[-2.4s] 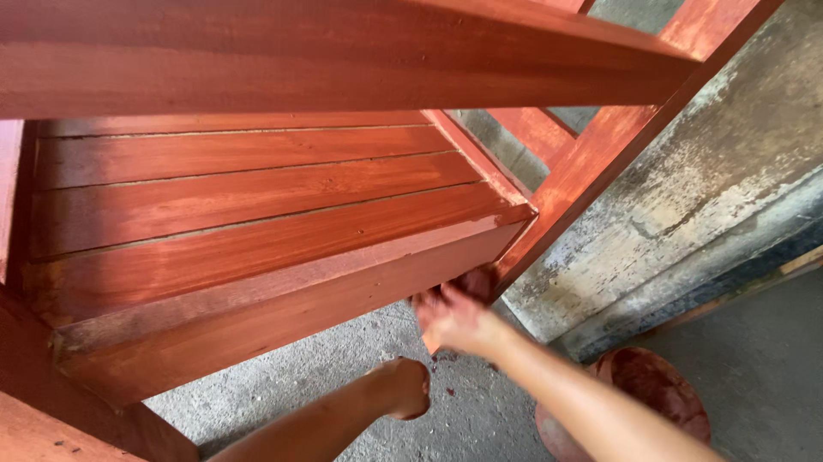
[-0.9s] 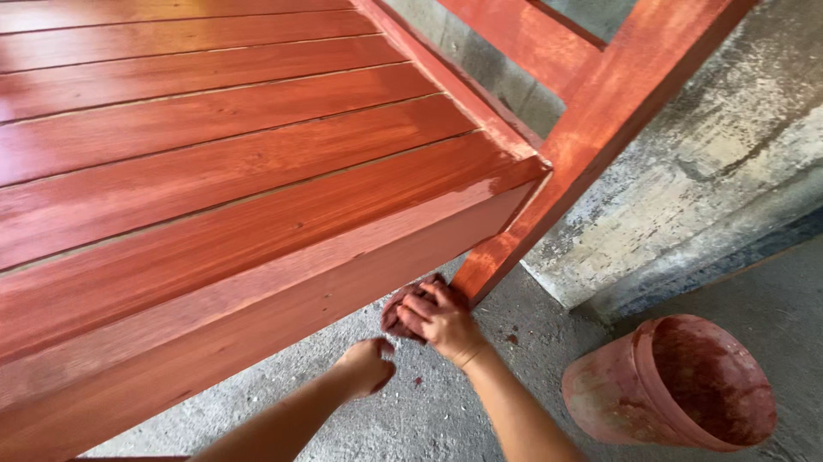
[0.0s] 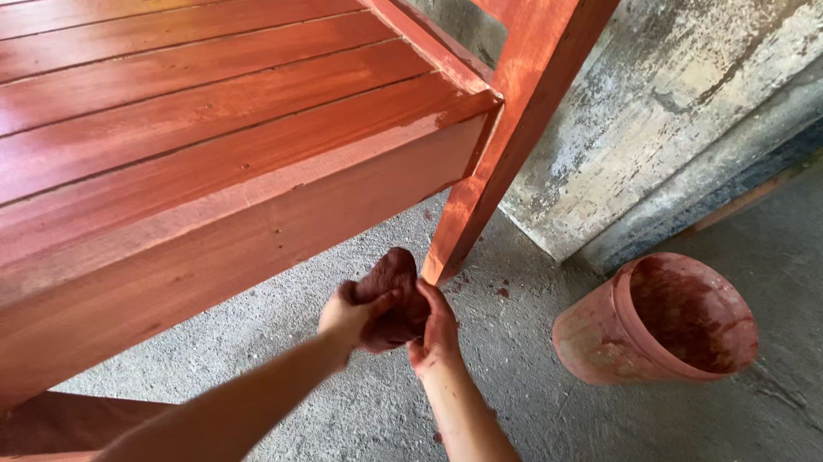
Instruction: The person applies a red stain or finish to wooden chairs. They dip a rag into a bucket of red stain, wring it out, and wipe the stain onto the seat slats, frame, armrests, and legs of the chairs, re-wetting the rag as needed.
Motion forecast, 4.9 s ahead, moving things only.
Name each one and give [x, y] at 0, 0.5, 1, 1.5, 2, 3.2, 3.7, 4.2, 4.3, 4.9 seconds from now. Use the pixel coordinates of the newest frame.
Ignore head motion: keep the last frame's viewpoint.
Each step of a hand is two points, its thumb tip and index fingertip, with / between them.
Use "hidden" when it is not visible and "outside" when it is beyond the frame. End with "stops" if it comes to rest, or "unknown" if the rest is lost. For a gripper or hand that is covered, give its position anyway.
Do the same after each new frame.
red-stained rag: [392, 299] [400, 313] [414, 304] [416, 263] [420, 238] [416, 303] [421, 257] [433, 235] [430, 241] [416, 338]
left hand: [395, 293]/[369, 290] [392, 279]/[380, 305] [403, 271]/[404, 289] [404, 245]/[408, 235] [383, 205]/[421, 210] [403, 278]/[412, 277] [400, 228]/[418, 223] [407, 218]/[431, 204] [409, 226]/[434, 211] [397, 297]/[401, 305]
right hand: [429, 285]/[413, 278] [423, 308]/[411, 301] [438, 308]/[425, 300] [453, 259]/[434, 241] [460, 234]/[469, 195] [442, 304]/[431, 290] [461, 258]/[456, 231] [467, 235]/[478, 195] [463, 242]/[468, 203] [454, 332]/[408, 312]

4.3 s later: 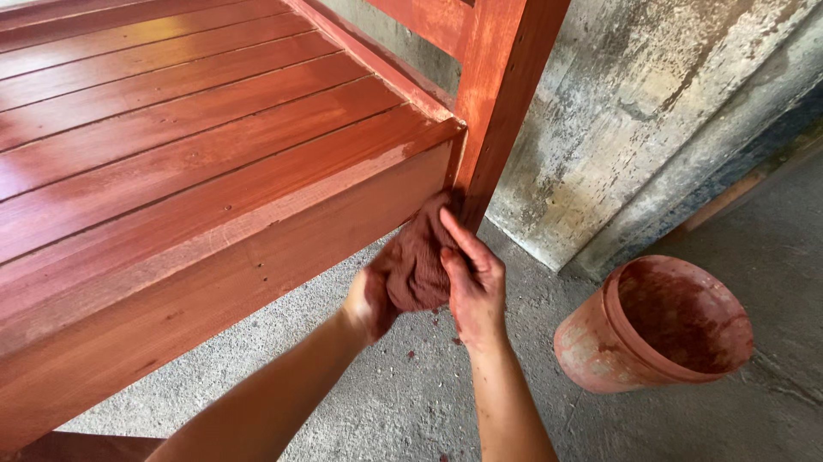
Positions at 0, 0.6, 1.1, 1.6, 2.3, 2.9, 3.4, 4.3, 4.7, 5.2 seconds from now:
red-stained rag: [419, 259] [416, 356] [421, 386] [453, 316] [516, 173] [458, 215] [402, 179] outside [152, 210] [419, 97]
left hand: [398, 246]/[422, 230] [394, 317]/[400, 325] [419, 325]/[418, 334] [371, 341]/[368, 325] [401, 329]/[403, 330] [335, 354]/[333, 347] [252, 416]/[256, 402] [272, 409]/[275, 394] [290, 375]/[291, 356] [247, 381]/[249, 366]
right hand: [450, 258]/[452, 220] [452, 347]/[406, 330] [467, 358]/[412, 348] [473, 296]/[461, 290] [568, 124]/[531, 131] [450, 221]/[463, 210] [368, 201]/[414, 164] outside [234, 251]/[98, 195] [433, 136]/[410, 67]

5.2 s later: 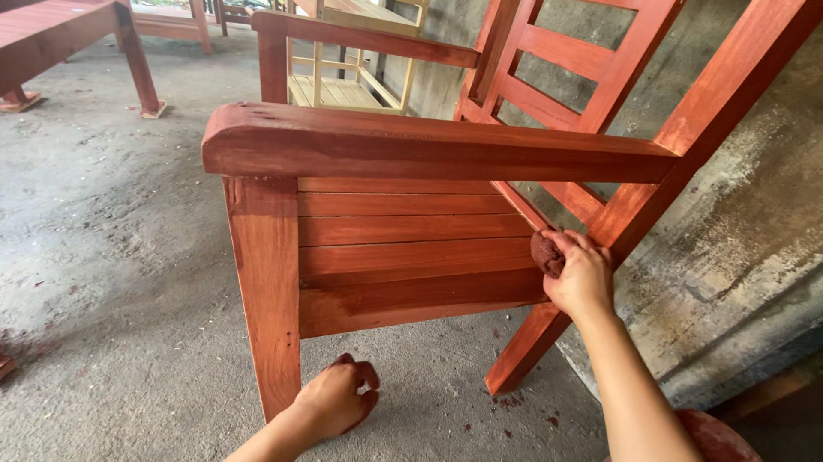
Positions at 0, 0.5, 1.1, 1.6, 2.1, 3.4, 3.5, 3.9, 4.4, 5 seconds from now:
red-stained rag: [548, 253] [310, 292] [559, 274] [554, 298] [522, 291] [388, 343] [363, 361] [537, 311] [418, 290] [337, 332]
left hand: [373, 397]/[373, 388] [368, 429]/[369, 420] [398, 436]/[398, 428] [389, 445]/[390, 438] [371, 443]/[371, 437] [349, 376]/[372, 325] [344, 370]/[367, 321] [287, 339]/[235, 299] [248, 306]/[249, 270] [271, 297]/[265, 267]
right hand: [549, 279]/[548, 235] [304, 318]/[314, 252] [551, 293]/[579, 248] [540, 308]/[584, 281] [512, 292]/[559, 265] [376, 348]/[398, 335] [323, 369]/[348, 346] [534, 303]/[557, 288] [397, 305]/[439, 279] [357, 303]/[349, 276]

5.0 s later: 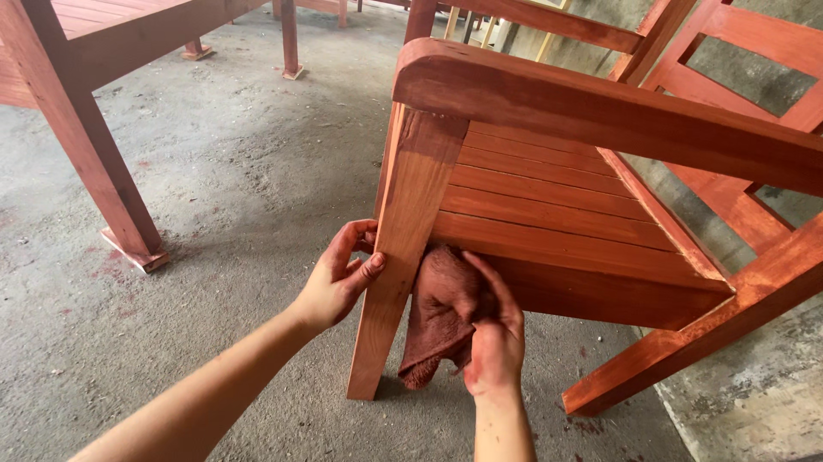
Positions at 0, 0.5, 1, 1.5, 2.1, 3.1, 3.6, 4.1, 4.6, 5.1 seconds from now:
red-stained rag: [441, 308] [425, 322] [441, 350] [437, 298] [429, 329] [452, 258] [435, 310] [463, 347] [473, 340] [423, 326]
left hand: [386, 258]/[383, 228] [383, 260]/[379, 232] [383, 257]/[379, 232] [384, 261]/[380, 233] [385, 256]/[381, 228] [387, 260]/[377, 226] [363, 305]/[368, 285] [434, 342]/[422, 318] [448, 309]/[430, 305] [348, 315]/[357, 322]
right hand: [468, 285]/[464, 256] [440, 316]/[442, 274] [469, 330]/[451, 301] [434, 277]/[455, 254] [417, 317]/[439, 291] [434, 274]/[438, 242] [414, 329]/[416, 311] [489, 318]/[477, 304] [549, 311]/[517, 289] [422, 296]/[425, 281]

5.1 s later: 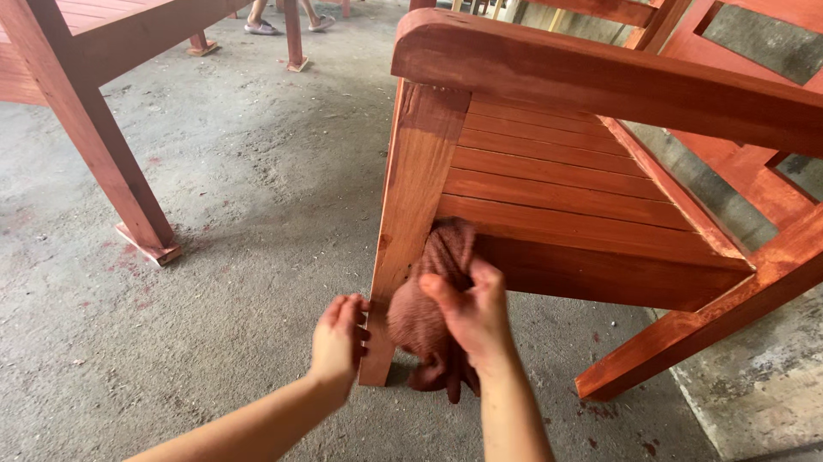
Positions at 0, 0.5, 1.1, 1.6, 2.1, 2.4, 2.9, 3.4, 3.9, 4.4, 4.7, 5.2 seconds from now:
red-stained rag: [431, 311] [413, 350] [450, 284] [383, 321] [301, 364] [335, 347] [369, 320] [450, 297] [457, 341] [512, 289] [589, 337] [723, 348]
left hand: [355, 301]/[365, 309] [327, 254]/[335, 259] [334, 225]/[333, 231] [316, 241]/[320, 250] [282, 297]/[270, 302] [322, 309]/[303, 306] [317, 271]/[311, 270] [359, 246]/[371, 246] [372, 247]/[381, 247] [361, 246]/[357, 237] [417, 290]/[416, 274] [485, 369]/[507, 359]
right hand: [428, 280]/[432, 265] [404, 321]/[409, 302] [449, 252]/[458, 233] [382, 317]/[394, 301] [313, 327]/[325, 300] [328, 336]/[337, 324] [362, 319]/[374, 322] [453, 281]/[457, 259] [445, 330]/[447, 317] [499, 269]/[507, 231] [620, 290]/[652, 256] [733, 300]/[785, 285]

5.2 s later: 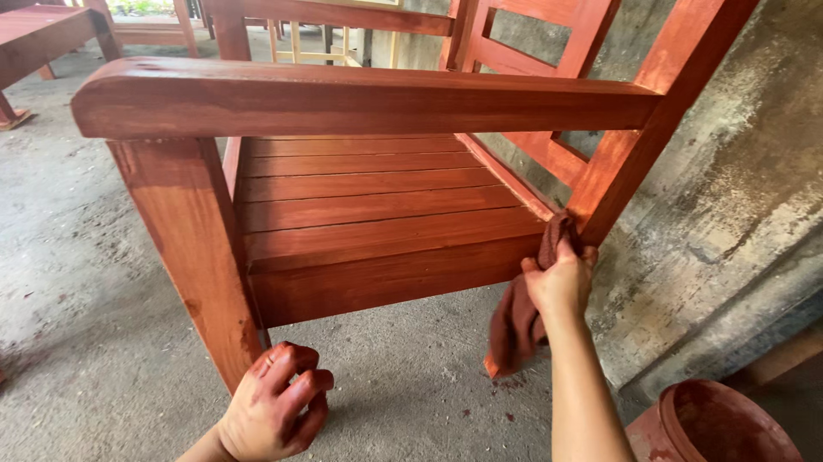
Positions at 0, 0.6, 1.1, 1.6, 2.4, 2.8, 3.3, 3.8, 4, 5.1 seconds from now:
red-stained rag: [530, 302] [353, 327] [459, 310] [630, 158] [554, 218] [577, 318] [618, 179] [647, 173] [595, 208] [314, 297]
left hand: [318, 397]/[328, 382] [350, 361]/[326, 332] [445, 352]/[432, 288] [472, 364]/[458, 320] [440, 371]/[440, 358] [457, 395]/[441, 352] [462, 387]/[463, 370] [481, 380]/[490, 385] [469, 377]/[486, 390] [225, 372]/[206, 356]
right hand: [526, 262]/[554, 240] [350, 312]/[369, 252] [479, 303]/[474, 300] [564, 177]/[560, 156] [561, 244]/[559, 203] [614, 296]/[629, 272] [589, 188]/[579, 170] [580, 178]/[587, 170] [555, 215]/[554, 190] [308, 307]/[321, 289]

